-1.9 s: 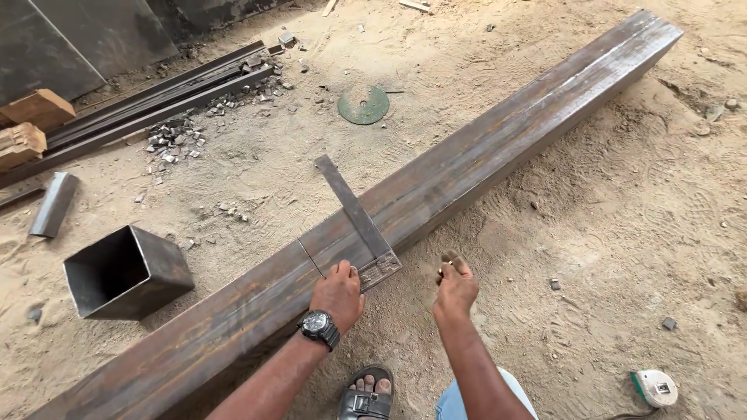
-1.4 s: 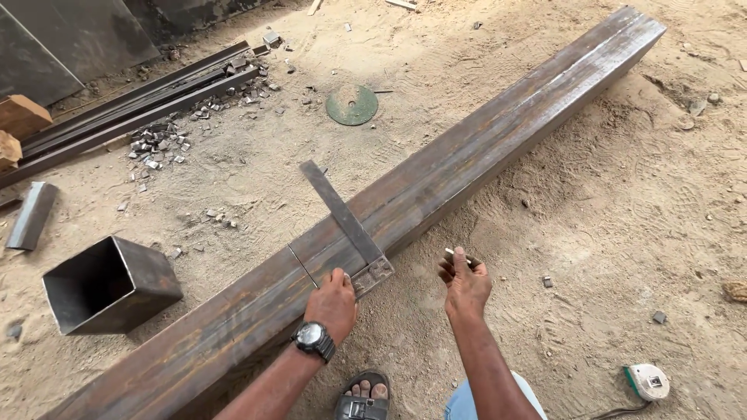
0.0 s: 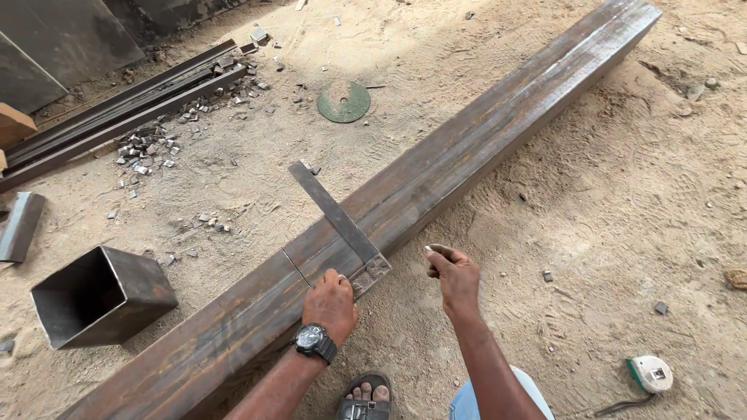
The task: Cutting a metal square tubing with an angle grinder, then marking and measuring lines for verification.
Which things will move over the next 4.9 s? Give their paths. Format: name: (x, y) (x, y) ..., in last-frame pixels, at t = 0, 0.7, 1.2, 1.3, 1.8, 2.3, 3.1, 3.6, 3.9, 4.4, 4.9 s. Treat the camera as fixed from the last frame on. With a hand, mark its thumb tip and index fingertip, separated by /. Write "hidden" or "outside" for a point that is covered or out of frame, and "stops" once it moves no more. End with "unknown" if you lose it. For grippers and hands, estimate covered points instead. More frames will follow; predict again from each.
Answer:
metal try square: (349, 231) (345, 229) (348, 230) (348, 229) (349, 230) (345, 228) (405, 241) (512, 233) stops
white chalk stick: (430, 250) (348, 204) (348, 210) (369, 232) (377, 223) (346, 206) hidden hidden hidden hidden hidden
left hand: (354, 305)/(341, 290) (346, 302)/(344, 296) (350, 304)/(347, 297) (351, 304)/(349, 297) (350, 304)/(346, 294) (348, 298)/(347, 294) (398, 335)/(388, 320) (239, 361)/(210, 284) (242, 364)/(208, 289) (238, 390)/(220, 294) (235, 394)/(215, 296)
right hand: (431, 253)/(432, 247) (347, 205)/(346, 197) (350, 216)/(347, 210) (375, 235)/(374, 239) (377, 225)/(379, 218) (347, 209)/(346, 202) (439, 288)/(429, 283) (552, 265)/(541, 266) (549, 269)/(540, 269) stops

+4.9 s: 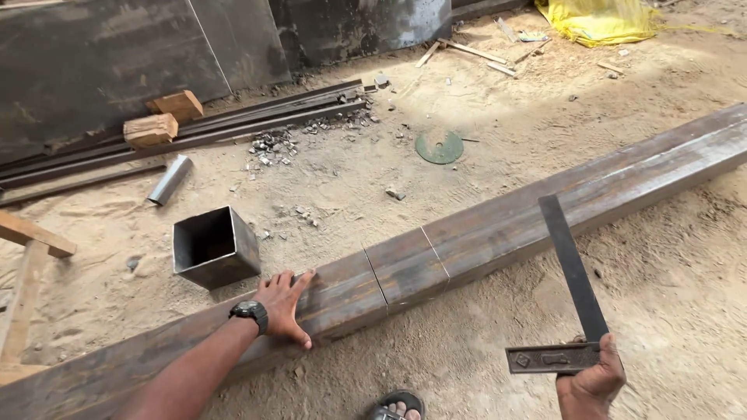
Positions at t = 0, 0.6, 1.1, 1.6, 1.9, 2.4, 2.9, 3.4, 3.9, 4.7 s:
long square steel tube: (435, 255) (435, 255) (435, 255) (445, 269) (454, 279) (455, 291) (461, 301) (450, 316) stops
metal try square: (580, 292) (600, 298) (586, 287) (642, 320) (616, 293) (583, 297) (453, 331) (439, 323) (449, 314) (452, 311)
left hand: (306, 351)/(310, 269) (308, 349)/(312, 270) (309, 353)/(314, 274) (317, 374)/(312, 290) (326, 395)/(320, 312) (330, 409)/(319, 357) outside/(328, 392) outside/(426, 374) (450, 386)/(453, 360) (452, 383)/(456, 354)
right hand: (615, 337)/(598, 337) (630, 344)/(617, 343) (622, 338)/(605, 337) (665, 367)/(637, 367) (654, 347)/(623, 345) (625, 339)/(595, 339) (484, 369)/(475, 378) (472, 360)/(464, 369) (476, 352)/(466, 359) (478, 356)/(474, 357)

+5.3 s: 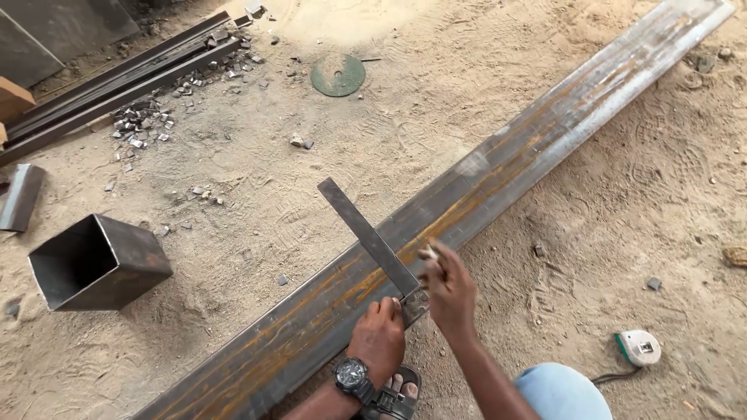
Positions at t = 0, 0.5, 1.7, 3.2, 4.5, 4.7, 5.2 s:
metal try square: (383, 253) (380, 250) (381, 252) (313, 317) stops
white chalk stick: (431, 252) (385, 229) hidden (437, 266) (336, 285) (320, 288) (310, 283)
left hand: (396, 321)/(395, 305) (392, 335)/(397, 321) (395, 333)/(396, 311) (323, 408)/(319, 369) stops
right hand: (432, 261)/(432, 246) (385, 233)/(385, 227) (452, 314)/(451, 312) (436, 273)/(441, 263) (371, 298)/(372, 295) (321, 292)/(318, 284) (312, 287)/(310, 281)

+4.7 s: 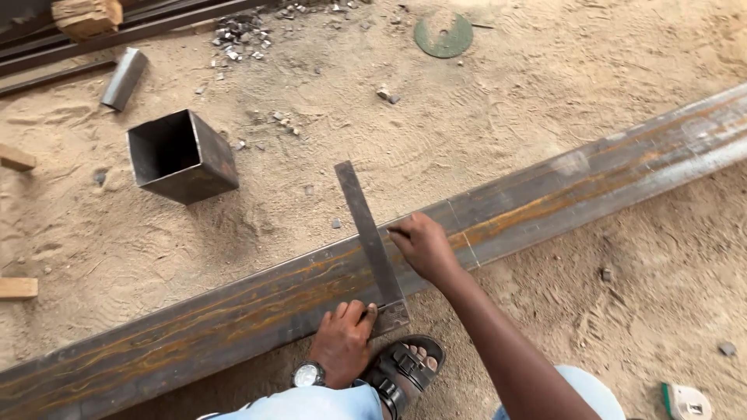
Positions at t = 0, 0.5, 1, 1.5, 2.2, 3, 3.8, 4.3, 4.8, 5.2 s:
long square steel tube: (463, 232) (463, 232) (463, 232) (463, 232) (463, 232) (463, 232) (459, 219) (515, 209) (467, 233) (459, 238)
metal try square: (375, 254) (375, 252) (374, 251) (373, 252) (372, 251) (429, 228) (643, 313) (627, 315) (640, 322) (640, 322)
white chalk stick: (391, 231) (381, 224) (383, 226) (392, 249) (383, 233) (458, 292) hidden hidden (593, 344) (593, 344)
left hand: (364, 336)/(374, 305) (364, 334)/(372, 305) (365, 337)/(372, 306) (364, 333)/(372, 307) (362, 335)/(371, 305) (402, 324)/(418, 287) (428, 205)/(429, 220) (447, 188)/(444, 200) (430, 200)/(424, 212) (427, 203)/(421, 217)
right hand: (392, 235)/(390, 227) (382, 228)/(380, 223) (383, 222)/(384, 223) (395, 250)/(396, 252) (382, 233)/(386, 227) (461, 292)/(452, 276) (631, 329)/(632, 340) (585, 325)/(617, 334) (578, 226)/(570, 244) (550, 219)/(544, 228)

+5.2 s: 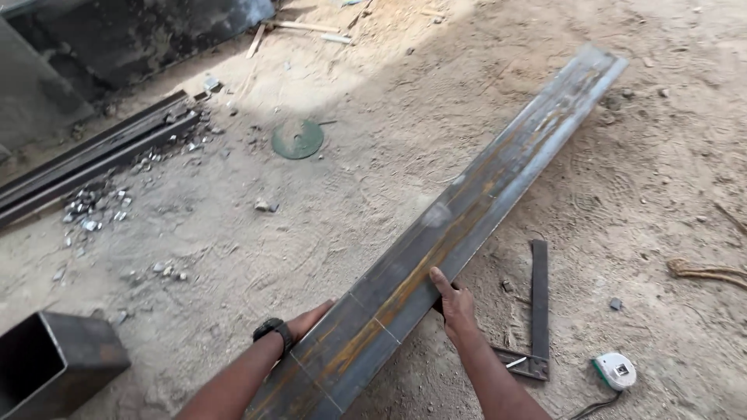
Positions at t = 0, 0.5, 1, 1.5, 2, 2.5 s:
long square steel tube: (375, 318) (383, 324) (389, 329) (399, 334) (406, 345) (405, 343)
left hand: (332, 299)/(335, 312) (341, 305)/(336, 317) (346, 306)/(346, 326) (355, 315)/(335, 339) (366, 339)/(342, 349) (352, 328)/(352, 346)
right hand: (432, 273)/(436, 278) (445, 281)/(444, 285) (454, 290)/(451, 291) (434, 287)/(465, 298) (439, 294)/(492, 306) (439, 299)/(492, 306)

